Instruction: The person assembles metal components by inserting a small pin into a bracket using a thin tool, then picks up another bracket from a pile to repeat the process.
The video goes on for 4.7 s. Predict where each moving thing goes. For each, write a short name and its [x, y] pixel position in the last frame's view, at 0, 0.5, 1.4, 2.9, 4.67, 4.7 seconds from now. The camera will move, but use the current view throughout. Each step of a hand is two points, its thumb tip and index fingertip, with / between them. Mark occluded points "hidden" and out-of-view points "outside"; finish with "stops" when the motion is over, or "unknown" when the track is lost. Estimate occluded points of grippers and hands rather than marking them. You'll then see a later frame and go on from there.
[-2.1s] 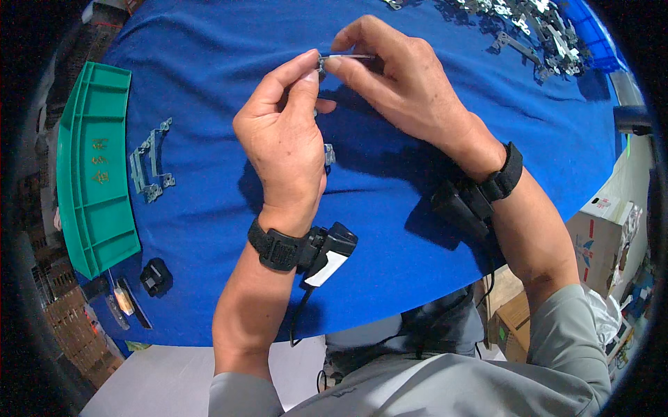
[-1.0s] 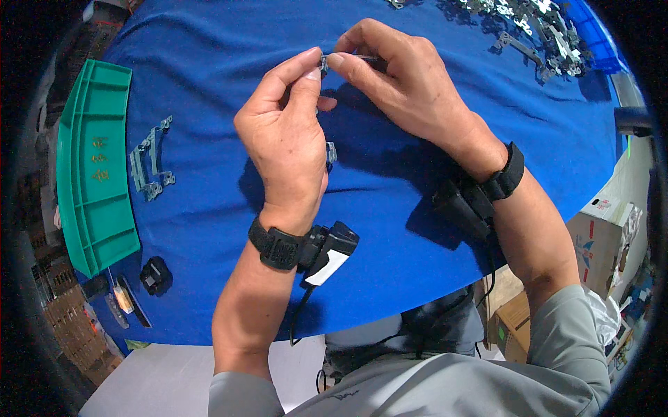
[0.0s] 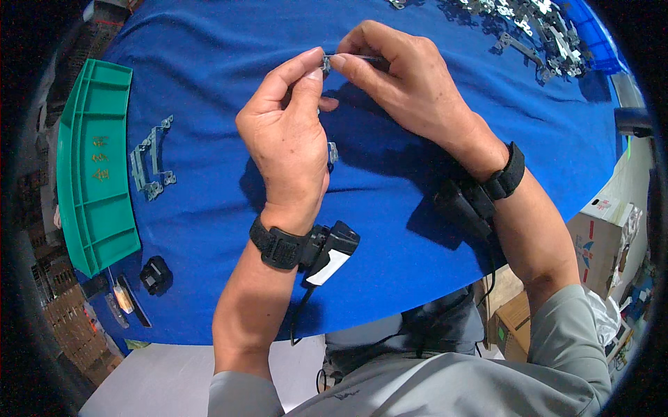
silver metal bracket: [320, 109] [321, 111] [314, 60] hidden [150, 154] [150, 154]
silver metal bracket: hidden hidden outside outside [331, 100] [330, 102]
thin pointed metal tool: [358, 56] [357, 56] [368, 33] [401, 16] [360, 103] [363, 96]
left hand: [318, 68]/[319, 50] [317, 67]/[319, 52] [236, 76]/[276, 49] [167, 122]/[163, 113] [329, 74]/[331, 53] [326, 75]/[330, 56]
right hand: [336, 58]/[352, 59] [338, 63]/[352, 59] [362, 36]/[366, 38] [393, 16]/[397, 10] [347, 115]/[341, 115] [349, 106]/[343, 111]

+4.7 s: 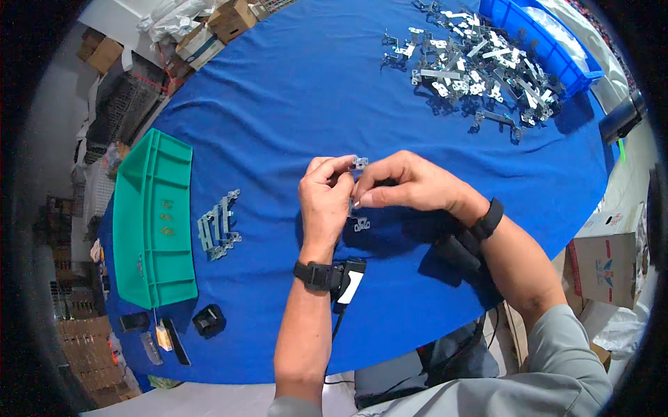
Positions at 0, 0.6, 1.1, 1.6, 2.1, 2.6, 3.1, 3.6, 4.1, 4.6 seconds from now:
silver metal bracket: [353, 195] [335, 207] [350, 199] [351, 199] [352, 197] [347, 200] [352, 198] [348, 198] stops
thin pointed metal tool: [374, 191] [374, 154] [375, 160] [373, 160] [371, 162] [372, 159] [375, 157] [372, 151] stops
left hand: [349, 172]/[351, 156] [326, 184]/[329, 168] [350, 171]/[346, 156] [342, 171]/[342, 161] [345, 172]/[340, 160] [336, 170]/[337, 160] [341, 169]/[341, 160] [340, 162]/[339, 153] [339, 163]/[333, 152] [339, 162]/[333, 151]
right hand: [365, 200]/[362, 202] [364, 159]/[367, 161] [364, 164]/[368, 165] [364, 164]/[367, 165] [362, 162]/[369, 164] [366, 161]/[371, 159] [369, 160]/[373, 156] stops

